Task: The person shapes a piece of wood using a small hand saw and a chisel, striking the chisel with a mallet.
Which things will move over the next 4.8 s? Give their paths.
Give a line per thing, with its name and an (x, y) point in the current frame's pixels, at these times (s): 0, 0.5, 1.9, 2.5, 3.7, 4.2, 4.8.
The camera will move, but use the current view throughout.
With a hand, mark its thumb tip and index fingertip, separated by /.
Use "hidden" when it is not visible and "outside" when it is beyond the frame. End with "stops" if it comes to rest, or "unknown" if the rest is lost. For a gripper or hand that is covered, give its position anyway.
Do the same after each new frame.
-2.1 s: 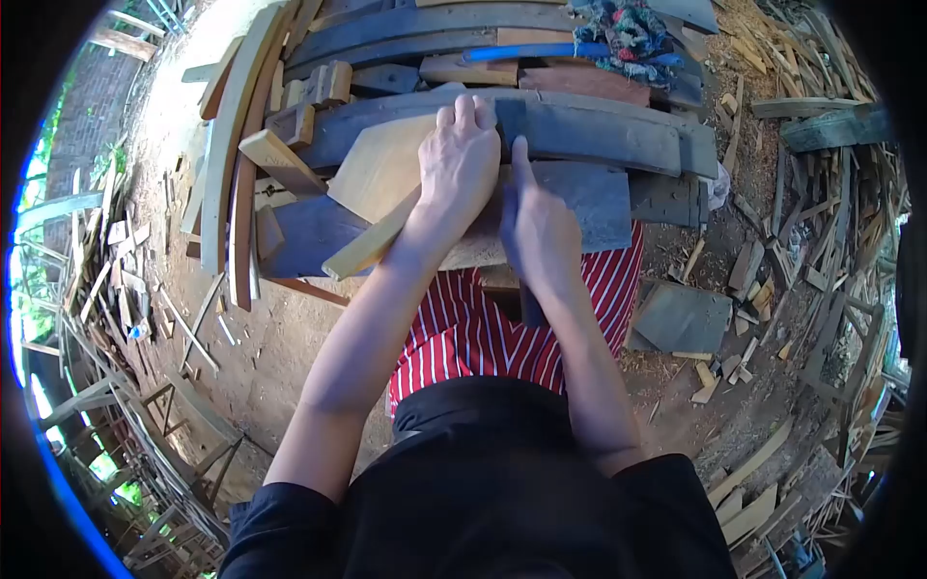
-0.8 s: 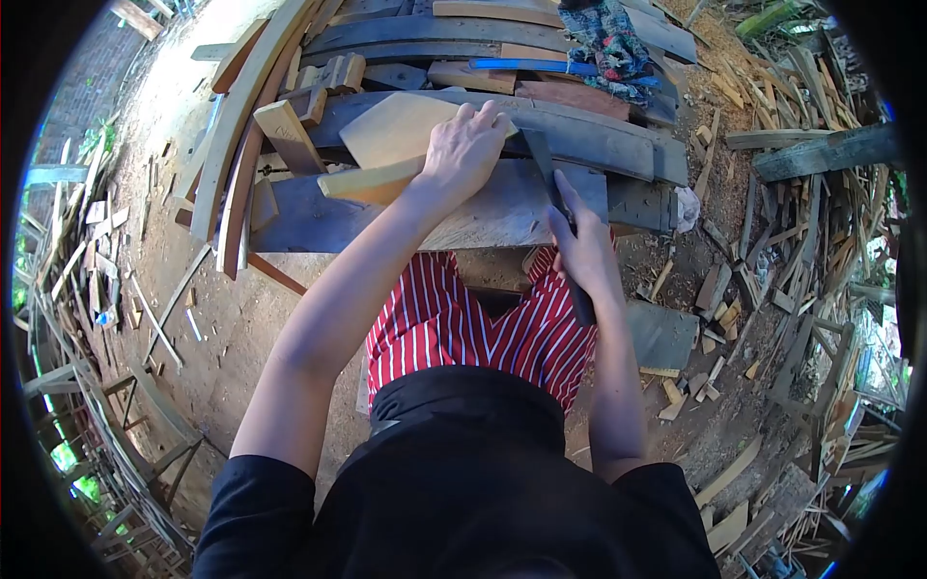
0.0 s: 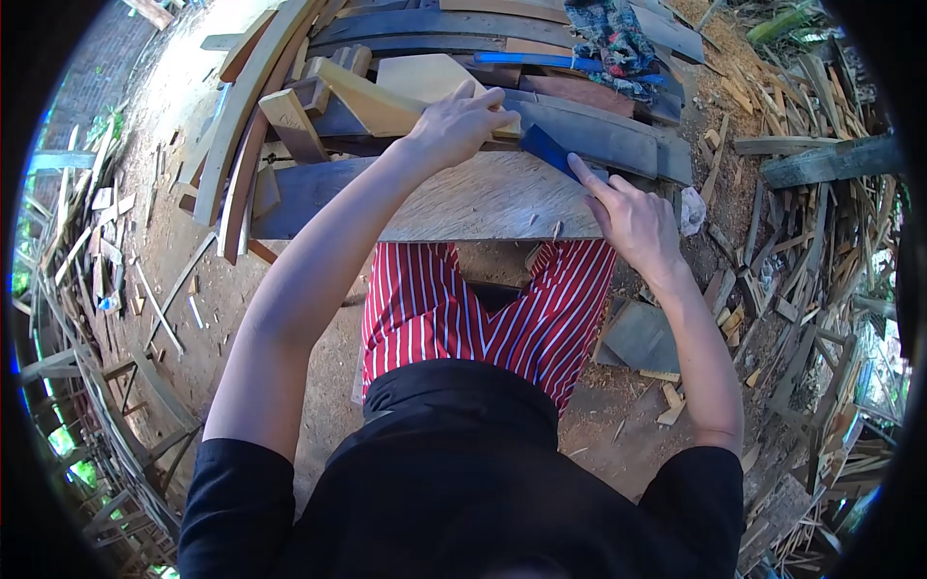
fin-shaped wooden workpiece: (410, 98) (409, 95) (428, 103) (428, 103) (425, 123) (410, 68) (428, 135)
flat chisel with wooden handle: (582, 177) (585, 182) (514, 190) (531, 181) (549, 236) (523, 173) (528, 156)
left hand: (484, 134)/(514, 113) (479, 133)/(512, 113) (424, 107)/(364, 72) (424, 109)/(363, 72) (406, 132)/(393, 78) (400, 72)/(364, 59) (284, 185)/(363, 123)
right hand: (594, 202)/(575, 158) (590, 208)/(573, 162) (501, 186)/(515, 153) (509, 165)/(521, 138) (533, 230)/(556, 190) (492, 156)/(533, 124) (507, 167)/(522, 119)

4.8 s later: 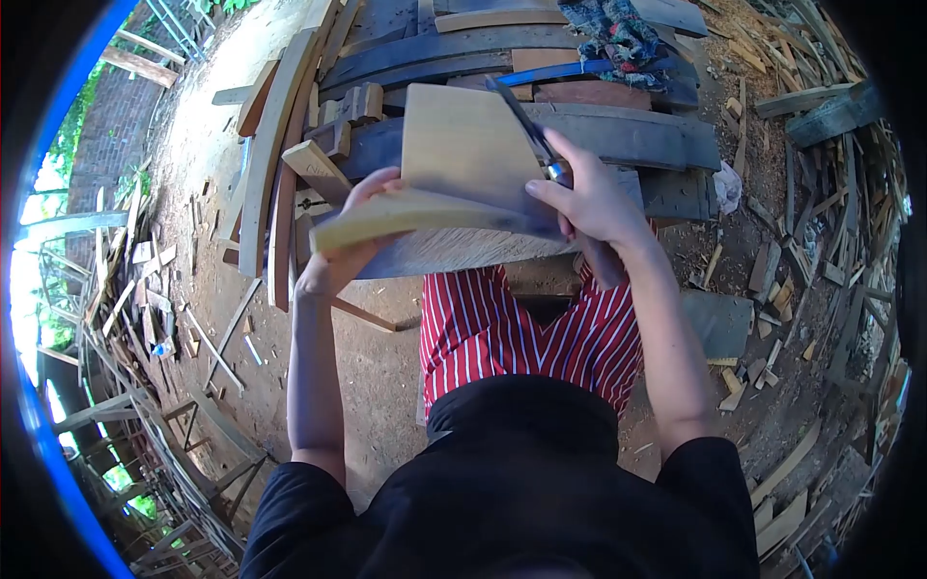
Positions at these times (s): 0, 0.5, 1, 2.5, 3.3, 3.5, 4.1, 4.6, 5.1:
fin-shaped wooden workpiece: (452, 171) (429, 179) (411, 151) (449, 181) (411, 186) (407, 186) (392, 191) (408, 201) (396, 208)
flat chisel with wooden handle: (555, 171) (481, 102) (563, 258) (545, 262) (554, 141) (552, 97) stops
blue saw blade with cloth-wrapped handle: (601, 55) (601, 55) (601, 55) (601, 55) (601, 55) (601, 55) (602, 37) (598, 34) (573, 22)
left hand: (321, 246)/(387, 166) (426, 213)/(446, 220) (419, 183)/(419, 182) (429, 171)/(426, 123) (395, 162)/(405, 119) (382, 171)/(384, 134) (371, 172)/(369, 138) (391, 177)/(386, 148) (475, 124)/(412, 57)
right hand: (535, 188)/(541, 135) (487, 120)/(461, 64) (557, 270)/(559, 221) (539, 260)/(542, 214) (559, 155)/(545, 117) (614, 78)/(602, 52) (629, 64)/(621, 41) (617, 20)/(630, 23) outside/(574, 21)

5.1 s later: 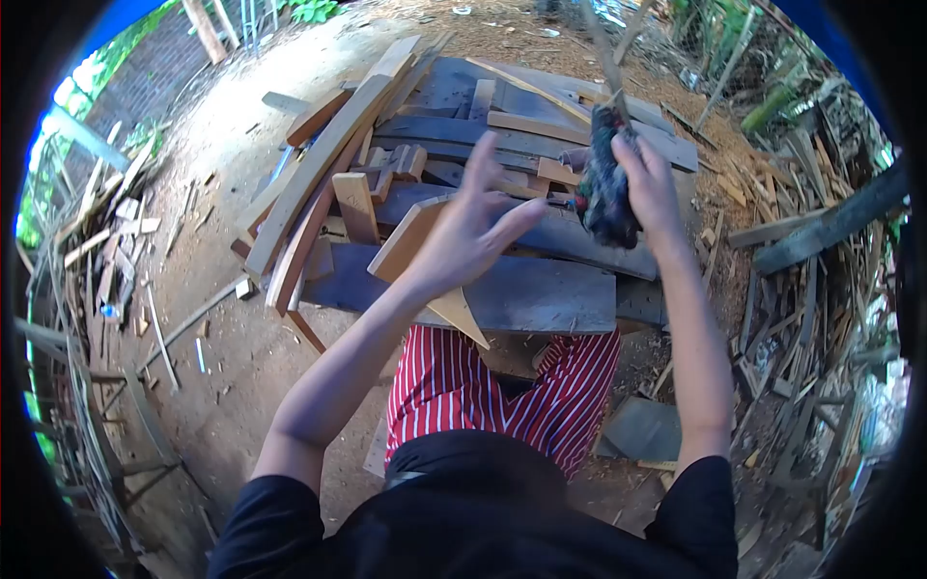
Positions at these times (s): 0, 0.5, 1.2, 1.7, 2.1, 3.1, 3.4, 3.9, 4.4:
blue saw blade with cloth-wrapped handle: (607, 152) (568, 211) (557, 250) (554, 257) (550, 255) (585, 257) (534, 263) (566, 276) (580, 280)
left hand: (534, 206)/(497, 143) (577, 207)/(591, 218) (559, 230)/(560, 229) (563, 262)/(556, 233) (562, 258)/(567, 226) (576, 323)/(579, 305) (577, 296)/(574, 293) (557, 258)/(547, 247) (583, 289)/(581, 274)
right hand: (617, 136)/(608, 151) (618, 190)/(614, 177) (569, 231)/(562, 236) (611, 284)/(612, 272) (600, 304)/(618, 270) (583, 280)/(583, 266) (574, 316)/(566, 292) (575, 315)/(576, 290) (551, 329)/(599, 277)

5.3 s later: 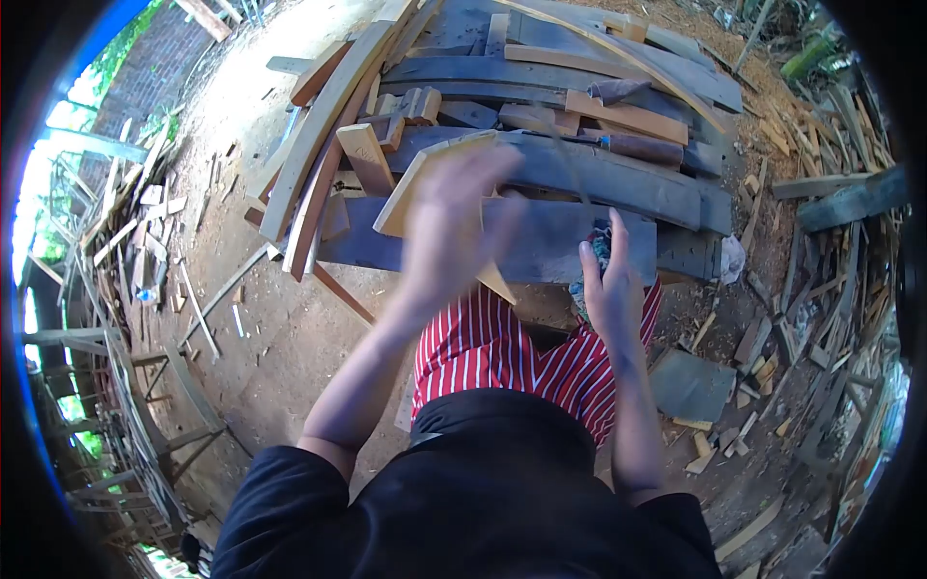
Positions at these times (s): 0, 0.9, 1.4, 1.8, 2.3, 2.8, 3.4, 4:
fin-shaped wooden workpiece: (420, 188) (450, 204) (461, 207) (475, 209) (478, 206) (477, 207) (456, 168) (454, 174)
blue saw blade with cloth-wrapped handle: (594, 239) (502, 182) (511, 188) (522, 199) (519, 192) (523, 216) (511, 180) (508, 201)
left hand: (510, 201)/(512, 149) (428, 190)/(430, 162) (454, 196)/(470, 170) (462, 197)/(477, 171) (463, 194)/(476, 169) (468, 197)/(480, 165) (445, 148)/(465, 120) (452, 152)/(463, 133)
right hand: (592, 243)/(619, 211) (517, 198)/(502, 165) (518, 204)/(514, 167) (524, 200)/(520, 164) (522, 205)/(517, 169) (531, 242)/(525, 194) (517, 176)/(520, 145) (506, 206)/(514, 161)

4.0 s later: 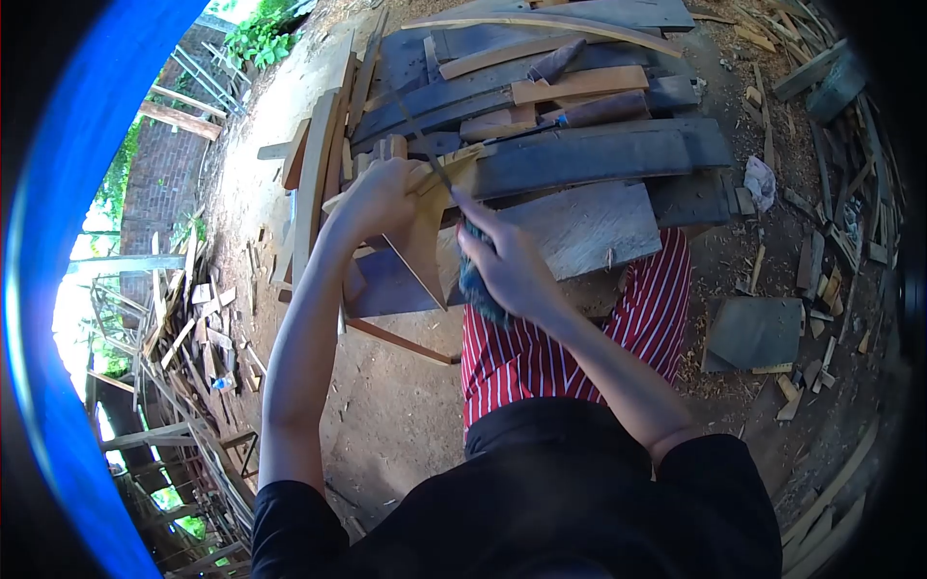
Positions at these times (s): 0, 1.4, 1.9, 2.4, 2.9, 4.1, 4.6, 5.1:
fin-shaped wooden workpiece: (420, 214) (422, 213) (418, 217) (420, 217) (429, 226) (453, 182) (457, 183) (451, 189)
blue saw blade with cloth-wrapped handle: (466, 224) (462, 240) (487, 202) (483, 207) (508, 186) (525, 177) (523, 165) (522, 174)
left hand: (410, 196)/(418, 173) (412, 195)/(424, 167) (420, 198)/(426, 167) (419, 196)/(433, 168) (426, 196)/(429, 182) (445, 201)/(446, 199) (440, 201)/(444, 199) (441, 195)/(429, 194)
right hand: (464, 231)/(461, 184) (461, 252)/(462, 206) (477, 184)/(483, 161) (477, 213)/(475, 176) (503, 183)/(485, 162) (523, 170)/(494, 162) (511, 162)/(491, 155) (511, 167)/(485, 156)

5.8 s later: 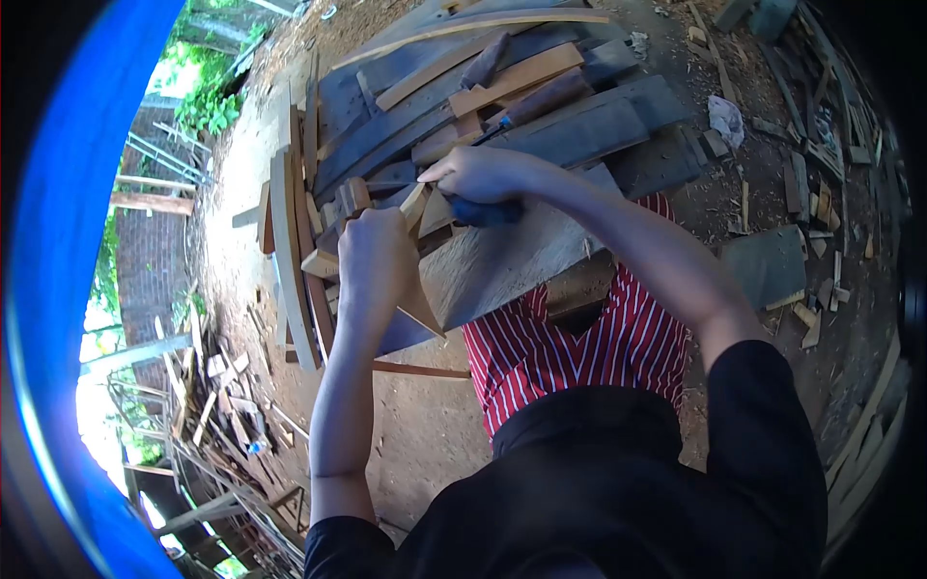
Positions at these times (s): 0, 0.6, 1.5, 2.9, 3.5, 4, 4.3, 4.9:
fin-shaped wooden workpiece: (413, 249) (399, 253) stops
blue saw blade with cloth-wrapped handle: (461, 195) (454, 221) (442, 225) (444, 241) (439, 231) (434, 243) (435, 244) (442, 210)
left hand: (396, 235)/(393, 234) (387, 233)/(379, 232) (385, 233)/(375, 220) (383, 234)/(371, 215) (380, 232)/(370, 226) (381, 235)/(371, 214) (379, 233)/(372, 209) (386, 232)/(376, 206)
right hand: (444, 188)/(422, 181) (451, 215)/(422, 191) (437, 212)/(423, 183) (439, 235)/(427, 202) (432, 226)/(421, 191) (432, 240)/(414, 201) (434, 231)/(415, 199) (436, 198)/(425, 172)

